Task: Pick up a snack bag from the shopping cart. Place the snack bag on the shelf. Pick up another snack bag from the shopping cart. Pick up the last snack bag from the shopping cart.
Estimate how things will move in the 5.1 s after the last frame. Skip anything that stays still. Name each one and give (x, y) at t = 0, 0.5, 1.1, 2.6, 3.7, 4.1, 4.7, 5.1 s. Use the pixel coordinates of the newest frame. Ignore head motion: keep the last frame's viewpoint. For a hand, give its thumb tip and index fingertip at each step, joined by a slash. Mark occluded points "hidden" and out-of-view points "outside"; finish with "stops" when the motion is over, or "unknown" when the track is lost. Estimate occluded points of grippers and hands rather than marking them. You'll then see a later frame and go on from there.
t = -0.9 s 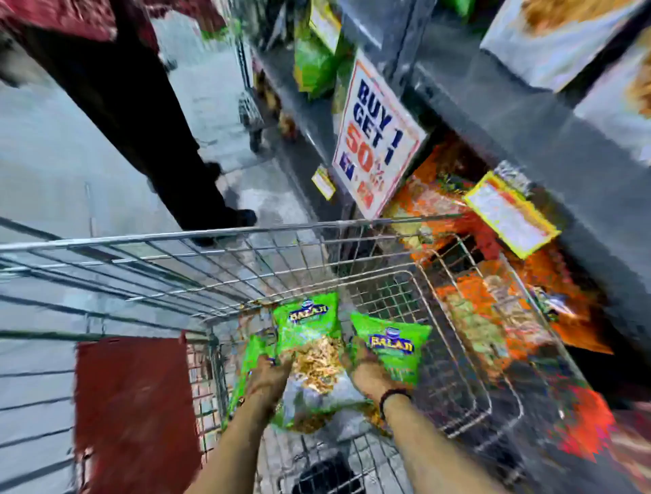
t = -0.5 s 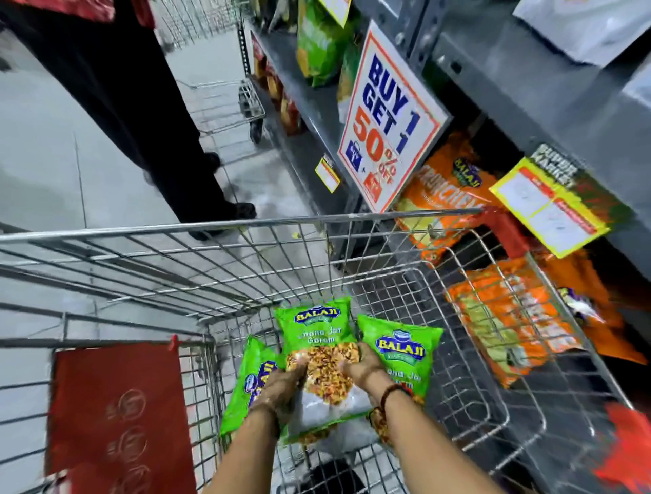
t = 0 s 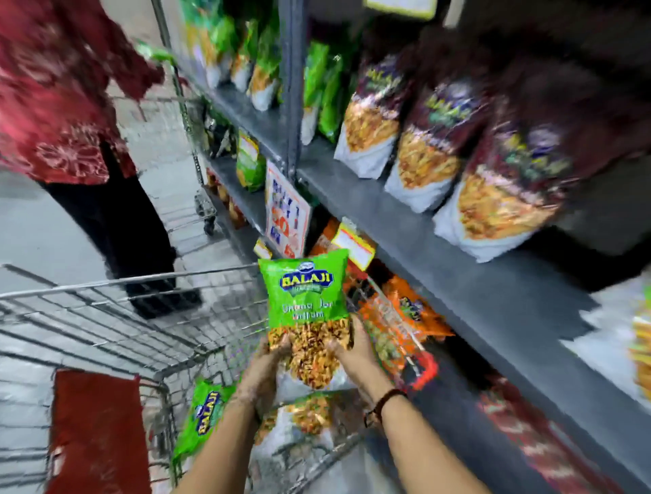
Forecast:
green Balaji snack bag: (307, 324) outside outside hidden outside stops
green Balaji snack bag: (303, 418) hidden hidden (316, 348) outside outside hidden hidden
green Balaji snack bag: (216, 420) (216, 420) (216, 420) (216, 420) (216, 420) (216, 420) (216, 420) (243, 420)
left hand: (290, 343)/(295, 335) (580, 315)/(595, 285) (550, 320)/(544, 290) (296, 343)/(296, 336) outside outside (239, 360)/(214, 335) (212, 417)/(188, 400)
right hand: (327, 347)/(343, 318) (647, 356)/outside outside (323, 356)/(340, 339) outside outside (305, 355)/(304, 320) (245, 398)/(240, 374)

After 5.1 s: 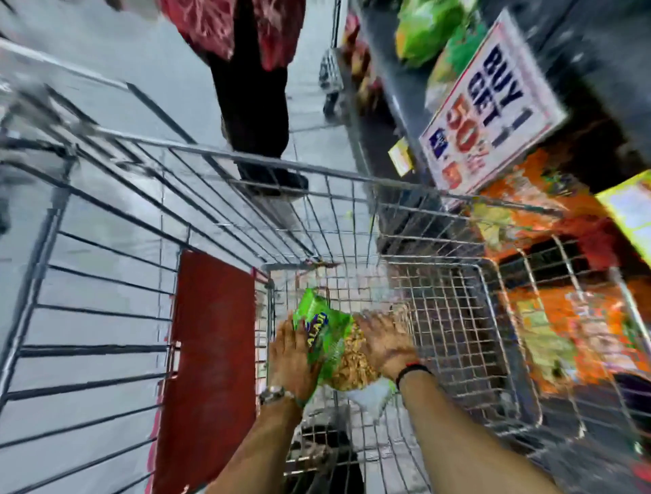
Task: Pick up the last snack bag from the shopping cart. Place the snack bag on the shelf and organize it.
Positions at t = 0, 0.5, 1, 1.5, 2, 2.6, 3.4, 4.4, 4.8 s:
green Balaji snack bag: (341, 349) (352, 347) (352, 345) outside hidden hidden hidden hidden hidden
left hand: (321, 347)/(298, 315) (347, 348)/(322, 311) (331, 327)/(322, 313) (609, 374)/(575, 324) unknown
right hand: (359, 342)/(356, 309) (353, 360)/(379, 338) (372, 352)/(376, 338) (647, 407)/outside unknown

